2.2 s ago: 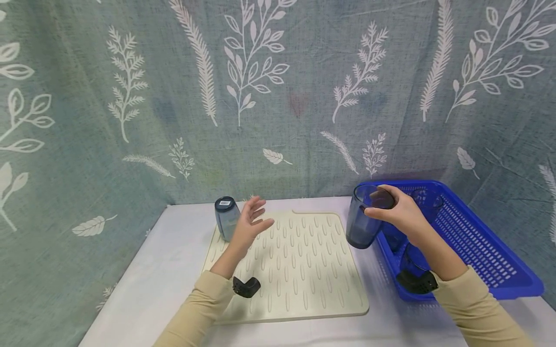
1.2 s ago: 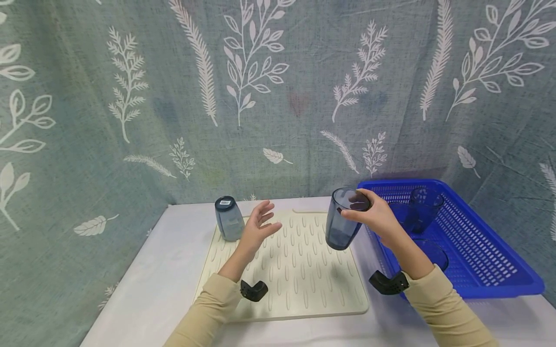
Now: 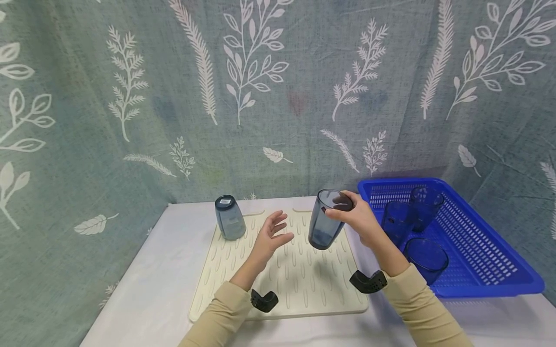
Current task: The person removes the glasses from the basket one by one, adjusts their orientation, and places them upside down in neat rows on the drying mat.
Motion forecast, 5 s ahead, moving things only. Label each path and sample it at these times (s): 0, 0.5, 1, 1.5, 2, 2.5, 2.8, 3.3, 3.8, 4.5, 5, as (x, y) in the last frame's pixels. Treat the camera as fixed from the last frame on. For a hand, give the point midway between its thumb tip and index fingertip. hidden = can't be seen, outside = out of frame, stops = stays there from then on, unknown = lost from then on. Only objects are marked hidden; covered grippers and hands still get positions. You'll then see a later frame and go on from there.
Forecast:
translucent blue-gray glass: (327, 219) (321, 219) (317, 219) (313, 219) (309, 216) (305, 214) (303, 212) (300, 211) (295, 211) stops
left hand: (277, 221) (285, 225) (288, 227) (289, 227) (287, 225) (284, 221) (283, 219) (278, 217) (269, 214) (264, 206) (262, 203)
right hand: (324, 201) (320, 201) (318, 201) (316, 201) (314, 201) (311, 199) (312, 201) (309, 200) (309, 208) (307, 213) (306, 215)

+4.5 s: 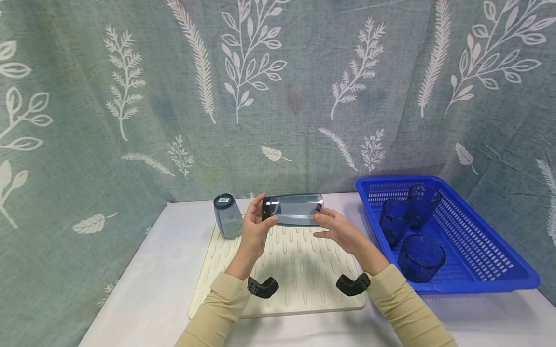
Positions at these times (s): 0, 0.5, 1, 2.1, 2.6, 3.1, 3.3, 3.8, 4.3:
translucent blue-gray glass: (293, 209) (291, 209) (283, 207) (275, 210) (272, 212) stops
left hand: (262, 204) (260, 201) (254, 195) (258, 192) (259, 192) (262, 192) (263, 193) (265, 195) (264, 198)
right hand: (305, 212) (304, 213) (304, 215) (334, 205) (364, 203) (388, 206) (394, 207) (408, 212) (415, 228)

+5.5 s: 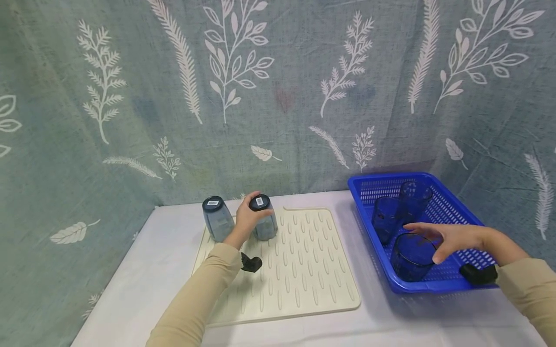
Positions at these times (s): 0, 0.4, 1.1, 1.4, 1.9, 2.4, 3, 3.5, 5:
translucent blue-gray glass: (413, 256) (413, 256) (409, 255) (407, 254) (406, 255) (409, 252) (413, 243) (416, 233) (384, 213)
left hand: (256, 200) (256, 200) (255, 199) (254, 200) (255, 199) (254, 199) (254, 199) (252, 199) (243, 199)
right hand: (403, 242) (403, 246) (397, 247) (394, 245) (394, 245) (396, 241) (403, 232) (410, 219) (392, 200)

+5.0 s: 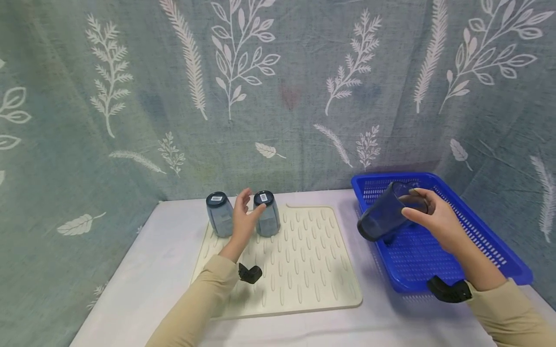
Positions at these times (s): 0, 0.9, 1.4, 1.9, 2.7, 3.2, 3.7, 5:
translucent blue-gray glass: (388, 212) (364, 208) (349, 209) (337, 211) (327, 214) (321, 216) (322, 218) (318, 214)
left hand: (247, 195) (263, 199) (270, 204) (278, 210) (289, 219) (292, 224) (294, 224) (289, 216)
right hand: (396, 199) (377, 195) (360, 196) (350, 199) (336, 206) (330, 210) stops

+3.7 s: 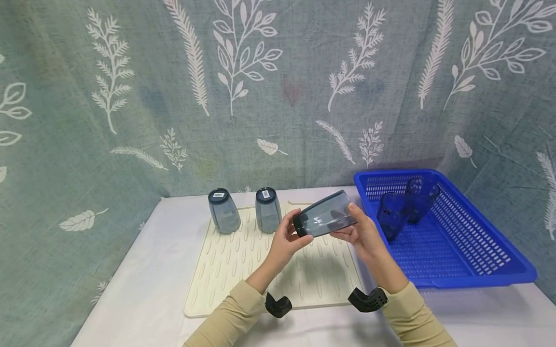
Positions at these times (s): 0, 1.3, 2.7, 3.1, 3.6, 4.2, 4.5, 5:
translucent blue-gray glass: (324, 215) (321, 211) (302, 207) stops
left hand: (296, 221) (292, 213) (276, 195) (279, 195) (285, 194) (287, 192) stops

